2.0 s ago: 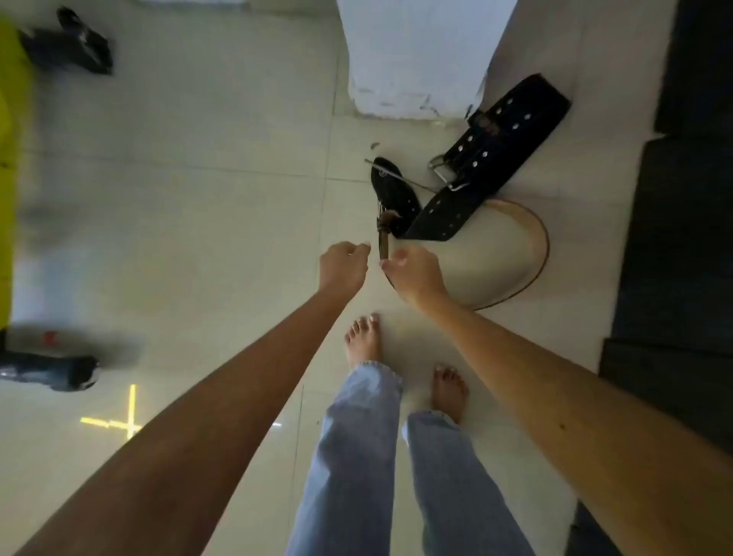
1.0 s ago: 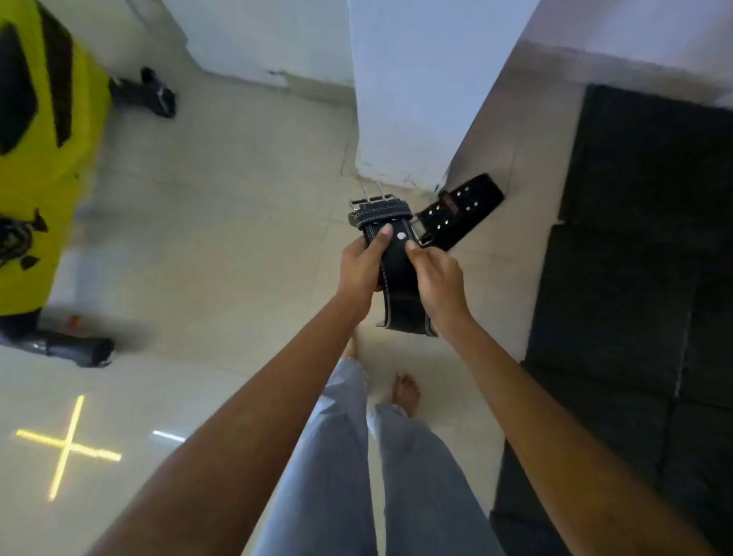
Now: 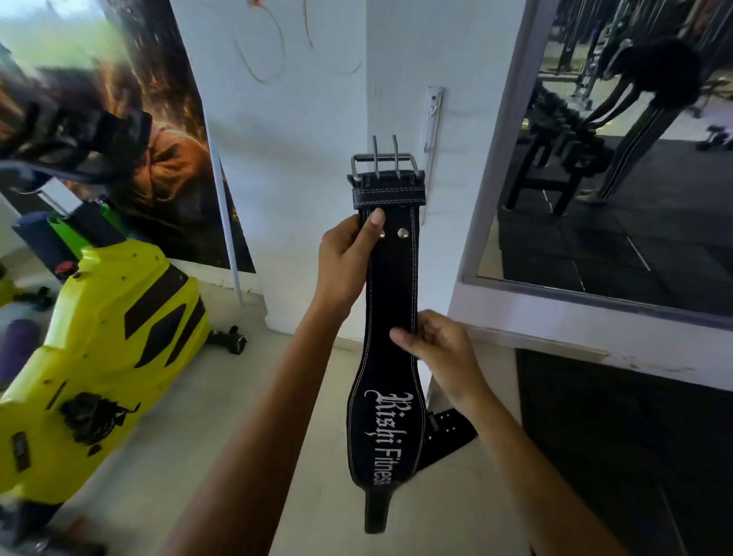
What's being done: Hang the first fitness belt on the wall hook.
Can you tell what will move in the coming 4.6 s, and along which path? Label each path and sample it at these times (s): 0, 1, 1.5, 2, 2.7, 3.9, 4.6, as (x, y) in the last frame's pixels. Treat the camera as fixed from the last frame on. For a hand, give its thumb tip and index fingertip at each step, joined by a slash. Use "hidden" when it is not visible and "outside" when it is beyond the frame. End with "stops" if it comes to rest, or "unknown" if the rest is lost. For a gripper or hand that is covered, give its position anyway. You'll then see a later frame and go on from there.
black Rishi Fitness leather belt: (387, 378) (343, 358) (365, 359) (357, 373) (357, 371) (379, 164) outside
left hand: (379, 212)/(378, 242) (344, 215)/(343, 247) (365, 352)/(370, 335) (353, 266)/(357, 257) (366, 350)/(369, 339) (400, 27)/outside outside
right hand: (392, 330)/(398, 330) (356, 266)/(363, 275) (369, 208)/(377, 225) (364, 260)/(366, 265) (373, 250)/(381, 264) (408, 21)/outside outside

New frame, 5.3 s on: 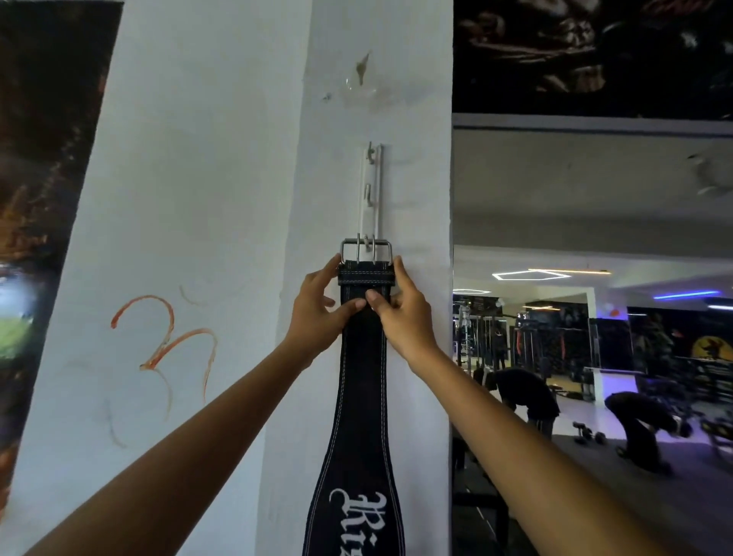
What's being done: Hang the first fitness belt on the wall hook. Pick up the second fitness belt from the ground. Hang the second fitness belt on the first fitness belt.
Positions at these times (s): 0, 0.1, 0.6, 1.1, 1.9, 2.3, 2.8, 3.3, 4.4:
black Rishi Fitness leather belt: (359, 459) (356, 472) outside stops
left hand: (362, 298)/(336, 253) (361, 298)/(332, 258) (339, 528)/(332, 502) outside unknown
right hand: (371, 289)/(399, 254) (371, 294)/(399, 260) (351, 528)/(356, 525) outside unknown

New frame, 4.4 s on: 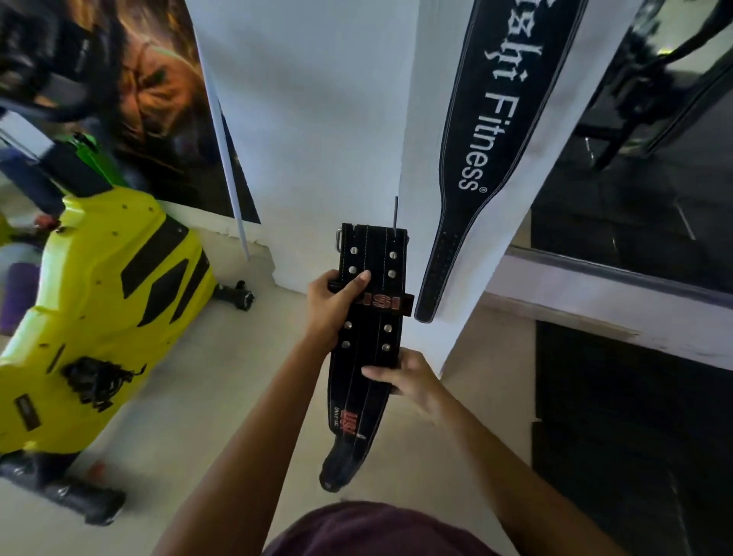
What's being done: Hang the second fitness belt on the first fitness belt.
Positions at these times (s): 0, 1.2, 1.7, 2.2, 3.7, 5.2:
black USI studded belt: (364, 355) (376, 335) (386, 321) (389, 343) outside outside
left hand: (367, 275)/(362, 281) (368, 239)/(366, 253) (388, 357)/(386, 342) (389, 271)/(390, 261) outside outside
right hand: (362, 372)/(365, 357) (391, 271)/(392, 259) (409, 247)/(412, 237) (405, 299)/(412, 283) outside unknown

